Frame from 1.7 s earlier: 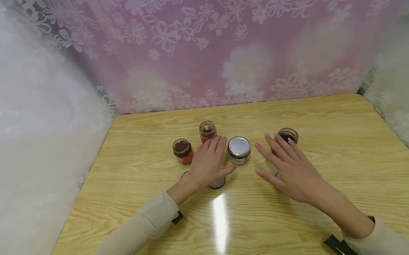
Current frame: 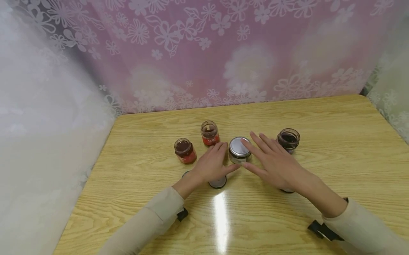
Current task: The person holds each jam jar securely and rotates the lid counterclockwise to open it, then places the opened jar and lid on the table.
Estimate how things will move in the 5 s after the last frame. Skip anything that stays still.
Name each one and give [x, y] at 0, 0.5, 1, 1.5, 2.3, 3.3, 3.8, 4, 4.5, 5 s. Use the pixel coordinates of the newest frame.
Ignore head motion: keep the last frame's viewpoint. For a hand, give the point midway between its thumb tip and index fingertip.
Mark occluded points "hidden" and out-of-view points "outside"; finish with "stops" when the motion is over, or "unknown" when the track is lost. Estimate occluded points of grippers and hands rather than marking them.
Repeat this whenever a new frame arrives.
dark jam jar with white label: [240, 154] [240, 154] [239, 154] [239, 153] [239, 151] [239, 156] [240, 159] [239, 160] [241, 165] [243, 168]
wide silver lid with jam-stained underside: [240, 147] [240, 147] [240, 147] [241, 147] [243, 144] [246, 149] [248, 154] [248, 154] [250, 158] [249, 162]
left hand: [238, 154] [246, 153] [243, 153] [243, 152] [245, 152] [246, 156] [247, 163] [246, 164] [250, 169] [250, 172]

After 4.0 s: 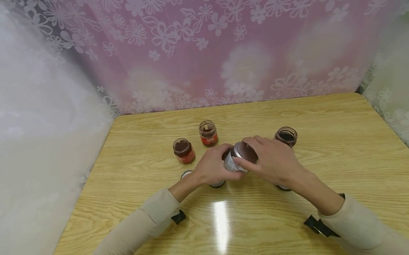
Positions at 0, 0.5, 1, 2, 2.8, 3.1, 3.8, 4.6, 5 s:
dark jam jar with white label: [237, 159] [239, 164] [241, 167] [242, 181] [237, 171] [237, 174] [236, 177] [234, 178] [235, 180]
wide silver lid with jam-stained underside: [245, 153] [247, 157] [247, 160] [249, 173] [247, 164] [247, 167] [247, 169] [244, 172] [246, 175]
left hand: [244, 163] [248, 168] [249, 171] [252, 185] [246, 174] [247, 179] [245, 181] [243, 183] [243, 184]
right hand: [243, 152] [244, 156] [244, 159] [243, 174] [246, 164] [244, 169] [243, 166] [241, 169] [244, 177]

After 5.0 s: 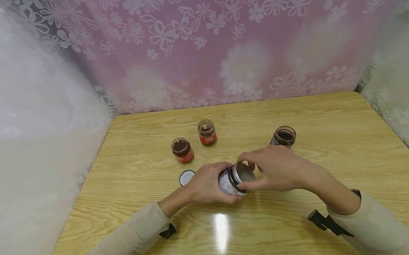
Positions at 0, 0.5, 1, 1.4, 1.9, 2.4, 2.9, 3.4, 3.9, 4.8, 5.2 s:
dark jam jar with white label: [233, 180] [232, 181] [230, 171] [229, 158] [235, 153] [236, 154] [237, 151] [238, 147] [239, 146] [241, 140] [240, 141]
wide silver lid with jam-stained underside: [244, 174] [246, 176] [253, 160] [260, 156] [260, 159] [258, 161] [257, 164] [256, 170] [256, 171] stops
left hand: [241, 183] [241, 185] [237, 172] [234, 160] [238, 154] [241, 155] [242, 152] [242, 150] [242, 149] [243, 145] [241, 144]
right hand: [242, 176] [245, 177] [255, 161] [263, 157] [262, 160] [262, 161] [260, 164] [257, 169] [257, 172] stops

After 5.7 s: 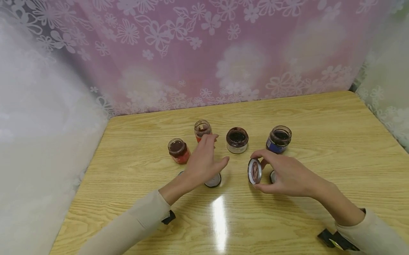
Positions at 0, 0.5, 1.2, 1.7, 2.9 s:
wide silver lid with jam-stained underside: [254, 171] [252, 171] [245, 175] [243, 177] [240, 180]
left hand: [227, 146] [202, 141] [171, 147] [167, 153] [167, 160]
right hand: [257, 172] [254, 170] [247, 175] [245, 177] [246, 179]

